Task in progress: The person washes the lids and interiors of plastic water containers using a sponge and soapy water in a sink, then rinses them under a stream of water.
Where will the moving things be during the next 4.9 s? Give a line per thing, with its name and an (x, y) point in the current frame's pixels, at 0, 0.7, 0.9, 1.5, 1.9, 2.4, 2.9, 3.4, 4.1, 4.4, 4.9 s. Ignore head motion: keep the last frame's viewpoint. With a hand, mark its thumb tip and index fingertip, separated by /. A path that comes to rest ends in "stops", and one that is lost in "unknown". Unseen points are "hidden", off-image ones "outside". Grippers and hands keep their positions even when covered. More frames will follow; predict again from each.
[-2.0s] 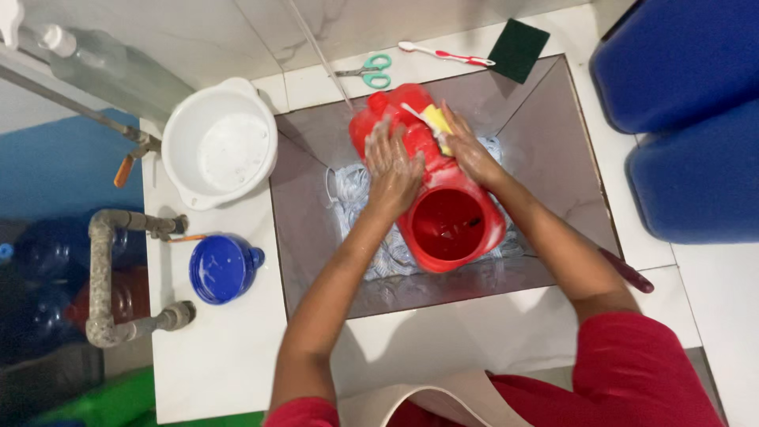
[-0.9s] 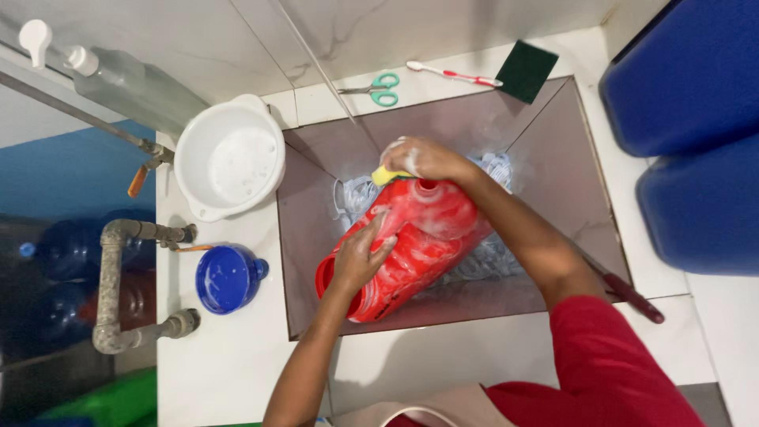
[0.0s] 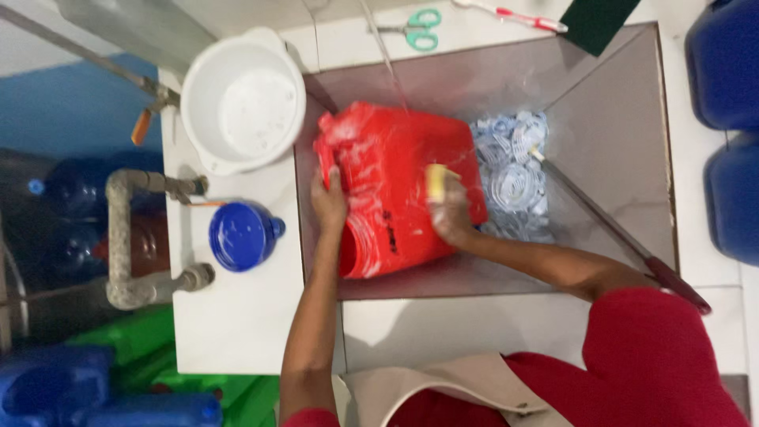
red plastic jerrycan: (397, 190) (419, 180) (440, 194) (426, 173) (423, 182) (422, 171) (434, 181) (444, 176) (413, 165) (424, 148) (460, 176)
yellow sponge: (438, 184) (443, 158) (475, 80) (403, 126) (386, 49) (241, 110) stops
orange tap lever: (141, 127) (141, 127) (141, 127) (141, 127) (141, 127) (141, 127) (153, 119) (112, 137) stops
left hand: (333, 172)/(328, 164) (390, 139)/(365, 114) (420, 181)/(394, 158) (390, 165)/(377, 161) (403, 162)/(388, 154) (400, 153)/(385, 148) (176, 97)/(154, 96) (306, 116)/(304, 110) (371, 151)/(359, 140) (403, 113)/(380, 91) (454, 163)/(472, 140)
right hand: (435, 197)/(439, 177) (452, 183)/(430, 151) (488, 96)/(475, 83) (427, 107)/(426, 85) (390, 60)/(394, 51) (293, 105)/(310, 94) (420, 129)/(444, 129) (442, 121)/(461, 129) (402, 48)/(395, 61) (401, 40)/(396, 58) (403, 39)/(400, 51)

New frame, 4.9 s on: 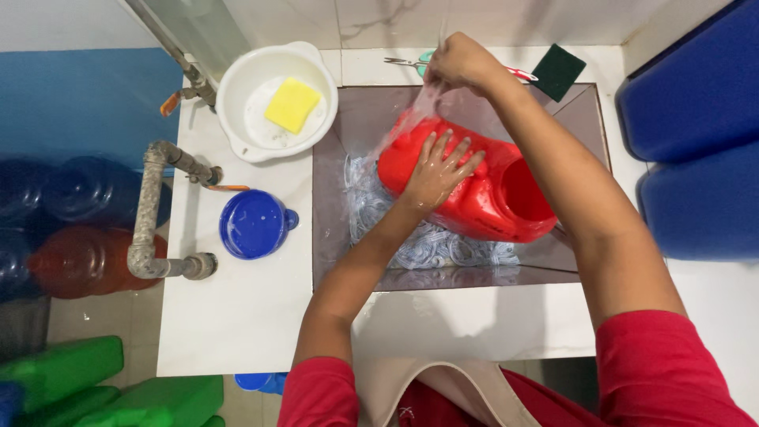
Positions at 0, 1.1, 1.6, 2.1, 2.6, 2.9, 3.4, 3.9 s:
red plastic jerrycan: (465, 180) (404, 193) (437, 176) (424, 185) (443, 191) (373, 93) (293, 121) (311, 112)
left hand: (460, 170)/(477, 151) (371, 182)/(357, 179) (427, 182)/(433, 154) (413, 185)/(390, 168) (398, 191)/(394, 169) (323, 200)/(338, 199) (205, 267)/(235, 249) (222, 264)/(244, 240)
right hand: (432, 69)/(428, 78) (423, 80)/(420, 83) (427, 86)/(418, 87) (416, 84)/(412, 92) (424, 165)/(422, 125) (361, 15)/outside outside unknown

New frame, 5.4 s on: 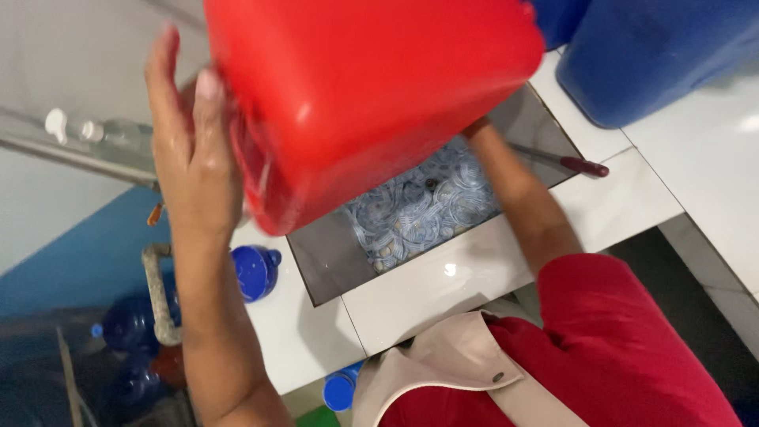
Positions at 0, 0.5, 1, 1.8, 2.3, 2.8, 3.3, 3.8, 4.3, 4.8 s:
red plastic jerrycan: (368, 95) (393, 154) (375, 164) (381, 162) (373, 167) (282, 143) (282, 165) (285, 175) (259, 184) (276, 142)
left hand: (221, 84)/(196, 41) (373, 158)/(354, 151) (343, 166)/(330, 168) (374, 147)/(357, 158) (342, 188)/(347, 184) (297, 249)/(315, 226) (256, 305)/(274, 279) (249, 318)/(272, 292) (232, 332)/(249, 300) (198, 317)/(196, 287)
right hand: (423, 66)/(427, 41) (370, 134)/(353, 107) (336, 85)/(335, 97) (325, 88)/(329, 93) (345, 153)/(322, 119) (176, 32)/outside (207, 21)/outside (227, 19)/(248, 2) (215, 15)/outside (298, 34)/(311, 25)

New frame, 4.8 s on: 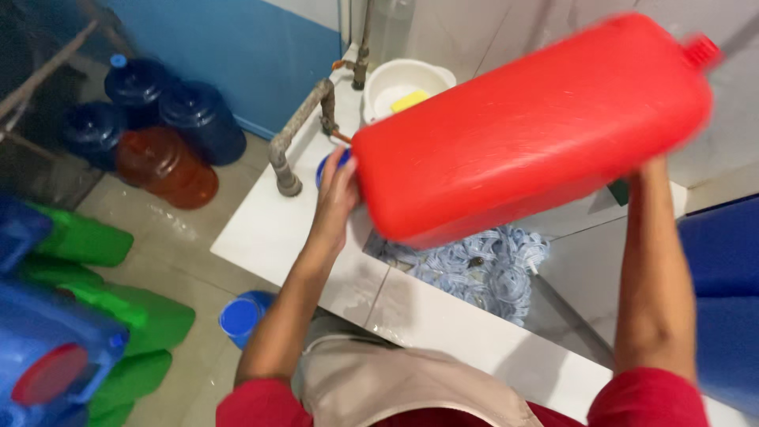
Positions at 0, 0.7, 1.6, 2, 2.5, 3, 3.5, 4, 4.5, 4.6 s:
red plastic jerrycan: (528, 136) (636, 213) (618, 209) (615, 212) (625, 211) (618, 191) (620, 205) (538, 246) (568, 272) (571, 275)
small blue cap: (374, 179) (374, 179) (374, 179) (374, 179) (374, 179) (374, 179) (374, 179) (400, 169) (521, 168) (526, 164)
orange valve lever: (343, 138) (345, 131) (316, 100) (311, 95) (329, 122) (339, 130) stops
left hand: (353, 161)/(356, 141) (341, 113)/(338, 112) (322, 98)/(312, 84) (326, 99)/(311, 88) (356, 144)/(346, 124) (401, 133)/(408, 129) (416, 185)/(424, 166) (388, 177)/(398, 167) (519, 160)/(521, 156) (524, 155)/(522, 155)
right hand: (603, 104)/(606, 108) (539, 215)/(532, 216) (533, 218)/(529, 218) (532, 220)/(529, 219) (532, 222)/(531, 219) (529, 216)/(532, 211) (589, 216)/(597, 210) (623, 246)/(636, 240) (577, 268)/(576, 250) (575, 273)/(575, 253)

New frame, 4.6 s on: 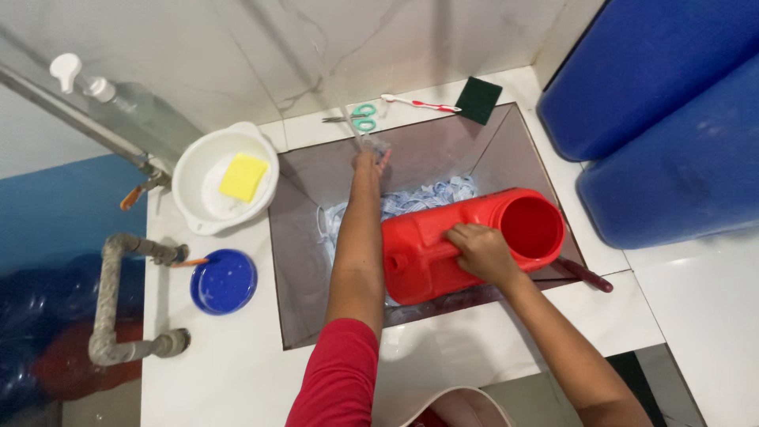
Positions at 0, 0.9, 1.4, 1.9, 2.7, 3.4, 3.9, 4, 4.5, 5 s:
red plastic jerrycan: (468, 246) (451, 242) (451, 245) (461, 239) (470, 244) (455, 251) stops
large blue lid: (223, 281) (223, 281) (223, 281) (223, 281) (223, 281) (234, 267) (363, 163) (368, 163) (353, 152) (351, 169)
small blue cap: (378, 152) (361, 248) (363, 251) (378, 246) (396, 261) (419, 268) stops
left hand: (372, 143)/(372, 142) (370, 242)/(360, 250) (377, 250)/(363, 245) (382, 256)/(370, 236) (403, 271)/(391, 250) (260, 282)/(251, 279) (329, 152)/(340, 154) (330, 144)/(341, 150) (345, 188)/(350, 178) (338, 165)/(337, 158)
right hand: (465, 251)/(450, 235) (432, 244)/(427, 237) (435, 247)/(432, 241) (445, 246)/(442, 237) (458, 254)/(451, 241) (426, 205)/(419, 203) (327, 108)/(325, 116) stops

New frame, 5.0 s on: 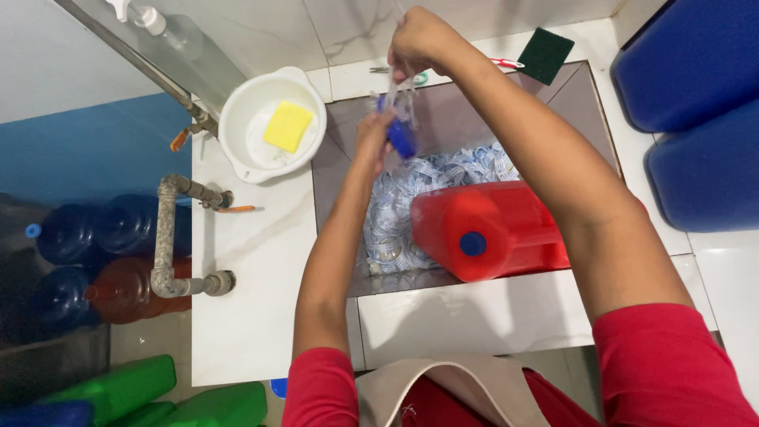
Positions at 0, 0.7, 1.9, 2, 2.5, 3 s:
red plastic jerrycan: (498, 230) (498, 230) (498, 230) (498, 230) (528, 220) (522, 212)
large blue lid: (397, 127) (398, 83) (592, 117) (637, 148) (647, 232) (615, 225)
small blue cap: (473, 243) (473, 243) (473, 243) (473, 243) (458, 227) (436, 229)
left hand: (394, 122)/(394, 114) (378, 123)/(385, 110) (318, 128)/(297, 116) (405, 154)/(397, 147) (539, 229)/(537, 219) (516, 221)/(512, 216)
right hand: (399, 50)/(393, 61) (425, 127)/(404, 116) (624, 106)/(614, 100) (669, 139)/(651, 129) (591, 229)/(599, 194) (623, 204)/(653, 187)

